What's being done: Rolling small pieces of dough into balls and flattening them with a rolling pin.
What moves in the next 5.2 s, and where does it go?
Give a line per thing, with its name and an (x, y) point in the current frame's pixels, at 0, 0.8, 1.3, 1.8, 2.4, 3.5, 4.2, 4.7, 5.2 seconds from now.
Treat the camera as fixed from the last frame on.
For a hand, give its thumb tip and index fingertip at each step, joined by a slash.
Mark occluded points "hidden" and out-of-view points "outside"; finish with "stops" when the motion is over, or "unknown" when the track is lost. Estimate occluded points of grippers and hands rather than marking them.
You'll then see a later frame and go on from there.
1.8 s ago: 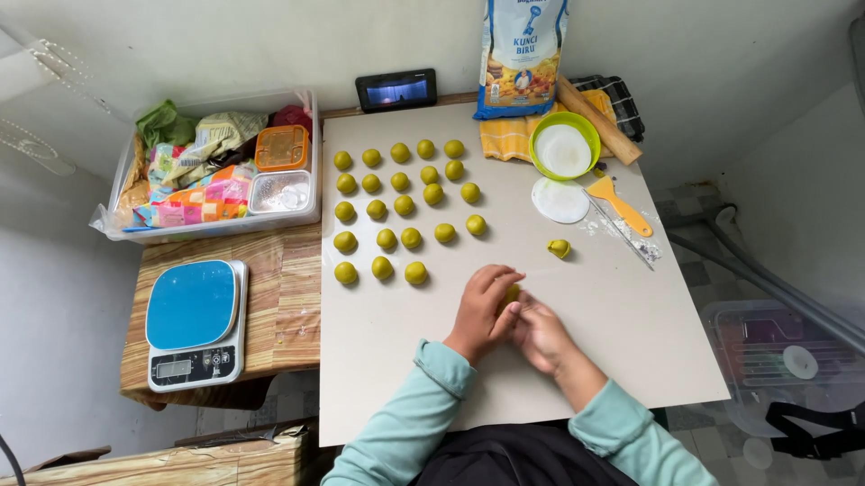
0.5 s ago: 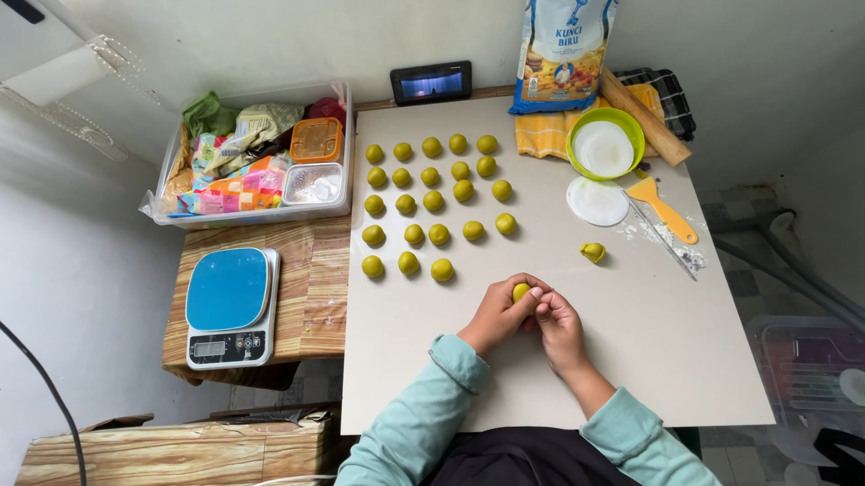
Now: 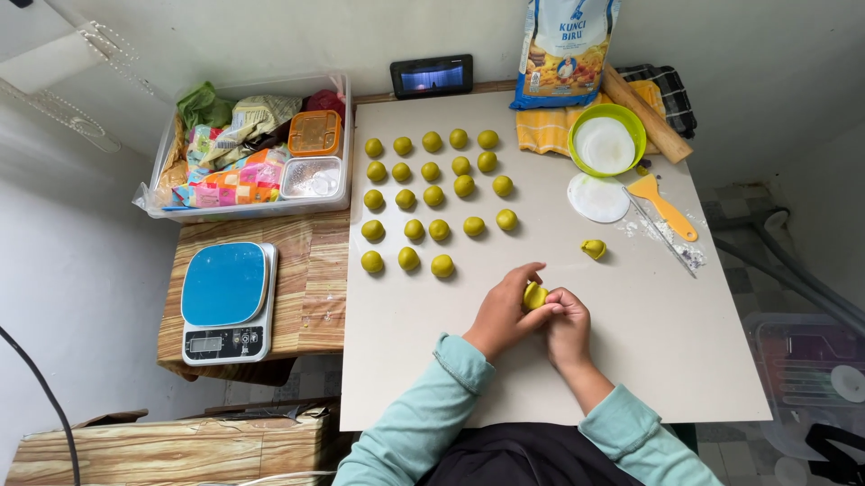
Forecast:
yellow-green dough ball: (535, 296) (489, 273) (496, 278) (506, 273) (491, 272) (498, 269) (500, 259) (530, 282) (521, 291)
left hand: (556, 307)/(543, 263) (487, 251)/(499, 262) (495, 260)/(506, 271) (506, 257)/(518, 251) (482, 248)/(502, 258) (498, 255)/(505, 253) (495, 250)/(498, 255) (526, 271)/(542, 266) (520, 270)/(535, 253)
right hand: (548, 294)/(545, 309) (556, 288)/(532, 296) (539, 294)/(531, 285) (539, 294)/(532, 288) (539, 294)/(531, 291) (538, 294)/(529, 291) (538, 294)/(528, 291) (543, 293)/(543, 279) (525, 300)/(528, 277)

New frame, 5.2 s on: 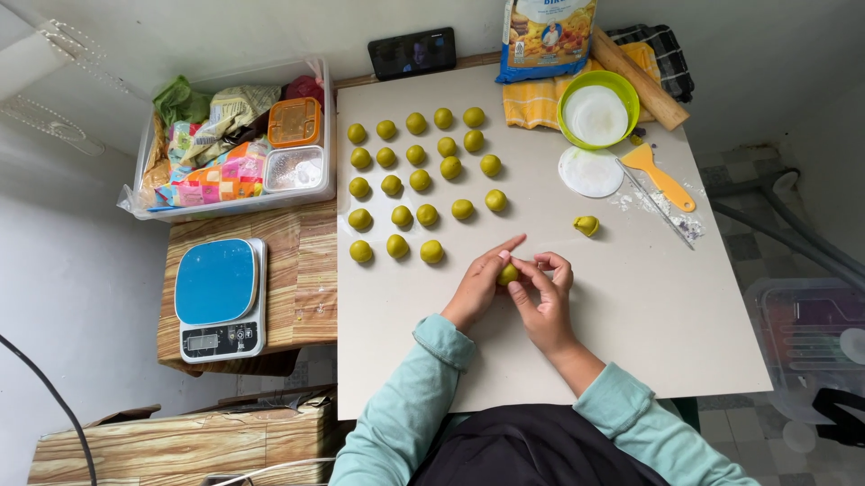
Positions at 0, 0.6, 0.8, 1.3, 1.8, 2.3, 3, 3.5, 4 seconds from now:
yellow-green dough ball: (508, 274) (469, 250) (473, 246) (475, 245) (479, 258) (483, 261) (482, 270) (498, 259) (504, 268)
left hand: (506, 253)/(522, 234) (446, 231)/(467, 234) (455, 238)/(468, 232) (463, 234)/(484, 233) (474, 248)/(487, 245) (483, 244)/(490, 247) (484, 252)/(500, 229) (488, 244)/(506, 232) (496, 256)/(499, 223)
right hand: (512, 283)/(514, 260) (522, 277)/(533, 253) (523, 277)/(533, 255) (522, 277)/(527, 259) (520, 278)/(520, 263) (519, 278)/(520, 263) (521, 278)/(520, 264) (521, 277)/(521, 262) (506, 288)/(517, 252)

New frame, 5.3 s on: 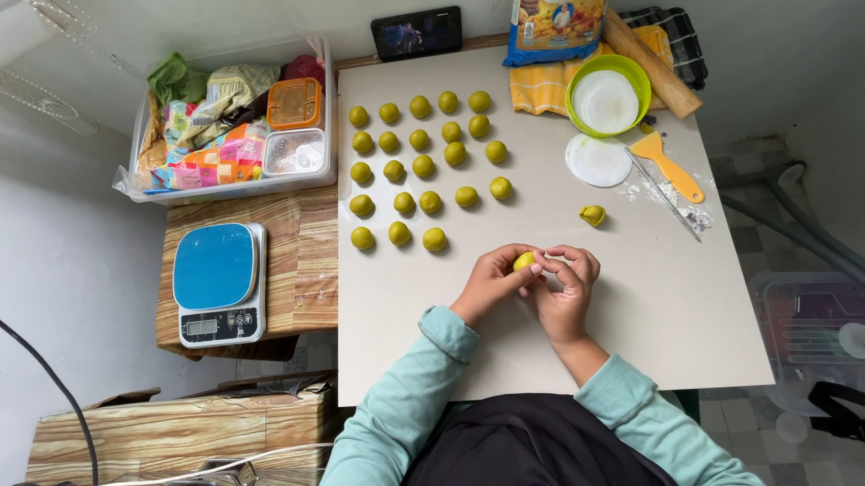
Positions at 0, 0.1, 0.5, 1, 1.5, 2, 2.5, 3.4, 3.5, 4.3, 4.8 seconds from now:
yellow-green dough ball: (524, 263) (523, 259) (522, 252) (565, 267) (560, 286) (556, 305) hidden hidden hidden (587, 326) (606, 290)
left hand: (542, 268)/(544, 254) (538, 265)/(543, 254) (532, 255)/(533, 237) (505, 245)/(490, 206) (478, 229)/(478, 206) (471, 225)/(476, 210) (476, 230)/(482, 215) (477, 230)/(486, 217) (478, 230)/(487, 217) stops
right hand: (525, 269)/(535, 257) (520, 274)/(535, 253) (521, 272)/(534, 247) (558, 274)/(561, 252) (518, 272)/(528, 264) (509, 325)/(510, 291) (553, 261)/(550, 230) (567, 297)/(566, 265) (551, 331)/(554, 301) (537, 348)/(538, 311) (582, 291)/(598, 246)

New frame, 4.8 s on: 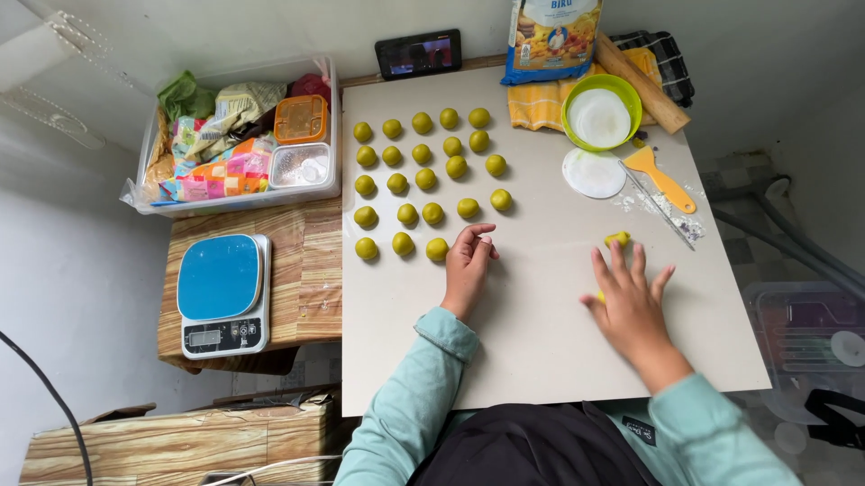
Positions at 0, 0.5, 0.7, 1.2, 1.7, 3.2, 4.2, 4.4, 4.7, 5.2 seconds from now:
yellow-green dough ball: (603, 297) (548, 284) (487, 236) (476, 233) stops
yellow-green dough ball: (403, 243) (403, 243) (403, 243) (403, 243) (403, 243) (410, 247) (499, 283) (507, 283) (510, 287) (515, 288)
irregular yellow-green dough lump: (618, 239) (618, 239) (618, 239) (618, 239) (655, 209) (643, 233) stops
left hand: (485, 239)/(493, 226) (419, 233)/(418, 217) (388, 230)/(385, 215) (408, 235)/(401, 218) (437, 260)/(404, 234) (425, 248)/(407, 234) (512, 288)/(499, 264) (516, 290)/(507, 267) (516, 297)/(509, 269) (516, 298)/(513, 268)
right hand: (580, 297)/(595, 254) (533, 301)/(541, 270) (474, 255)/(476, 224) (508, 249)/(511, 222) (634, 233)/(646, 210) (522, 229)/(520, 216) (526, 228)/(523, 215) (525, 227)/(522, 215) (530, 226)/(530, 207) (661, 123)/(676, 100)

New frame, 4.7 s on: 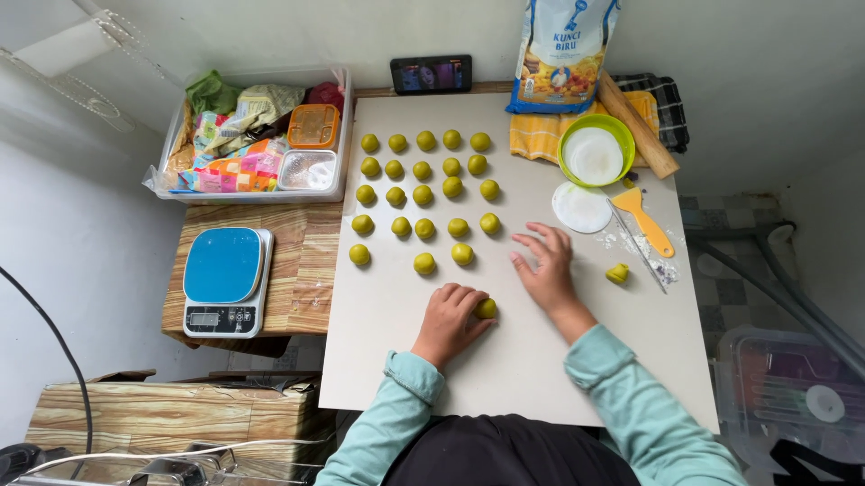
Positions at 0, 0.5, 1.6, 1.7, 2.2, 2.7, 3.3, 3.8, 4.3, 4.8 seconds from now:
yellow-green dough ball: (462, 254) (462, 254) (462, 254) (462, 254) (470, 254) (512, 319) stops
yellow-green dough ball: (487, 309) (491, 310) (392, 257) stops
wooden rolling pin: (637, 126) (637, 127) (745, 150) (781, 162) (752, 270) (629, 284) (509, 327) (515, 318) (517, 327) (517, 328)
left hand: (490, 319)/(486, 293) (491, 320)/(490, 293) (402, 263)/(385, 247) (400, 264)/(374, 242) (472, 264)/(462, 238) (508, 335)/(514, 291) (482, 292)/(453, 258) (481, 280)/(464, 252) (488, 310)/(472, 279) (493, 315)/(472, 277)
right hand: (512, 254)/(514, 238) (651, 171)/(668, 150) (748, 236)/(739, 236) (757, 257)/(742, 254) (682, 308)/(706, 273) (626, 316)/(619, 299) (540, 341)/(528, 316) (545, 298)/(546, 262) (547, 315)/(542, 282) (543, 317)/(548, 282)

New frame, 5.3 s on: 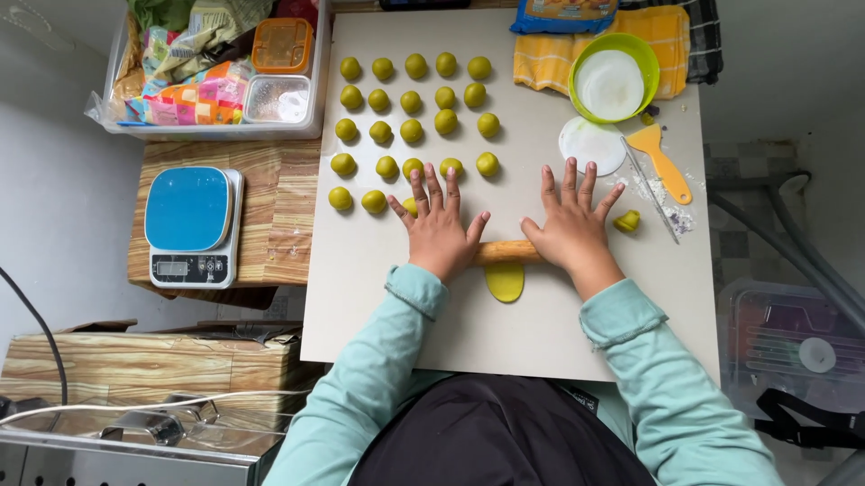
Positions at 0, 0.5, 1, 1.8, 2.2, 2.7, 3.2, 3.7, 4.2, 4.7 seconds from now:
yellow-green dough ball: (504, 275) (504, 275) (504, 275) (510, 277) (511, 286) (492, 285) (475, 286) stops
wooden rolling pin: (508, 251) (510, 266) (513, 292) (591, 266) (586, 266) (585, 264) (577, 257) (562, 257) (565, 256) (543, 263)
left hand: (488, 213)/(451, 169) (480, 251)/(460, 208) (488, 308)/(476, 269) (503, 257)/(499, 246) (510, 266)/(508, 261) (474, 284)/(472, 256) (464, 282)/(456, 261) (453, 284)/(451, 261) (450, 297)/(453, 267) (458, 302)/(440, 259)
right hand: (523, 219)/(547, 172) (524, 248)/(540, 210) (520, 312)/(541, 261) (595, 294)/(622, 273) (591, 294)/(618, 271) (591, 294)/(617, 270) (584, 288)/(612, 266) (576, 284)/(603, 263) (577, 281)/(603, 261) (560, 288)/(586, 265)

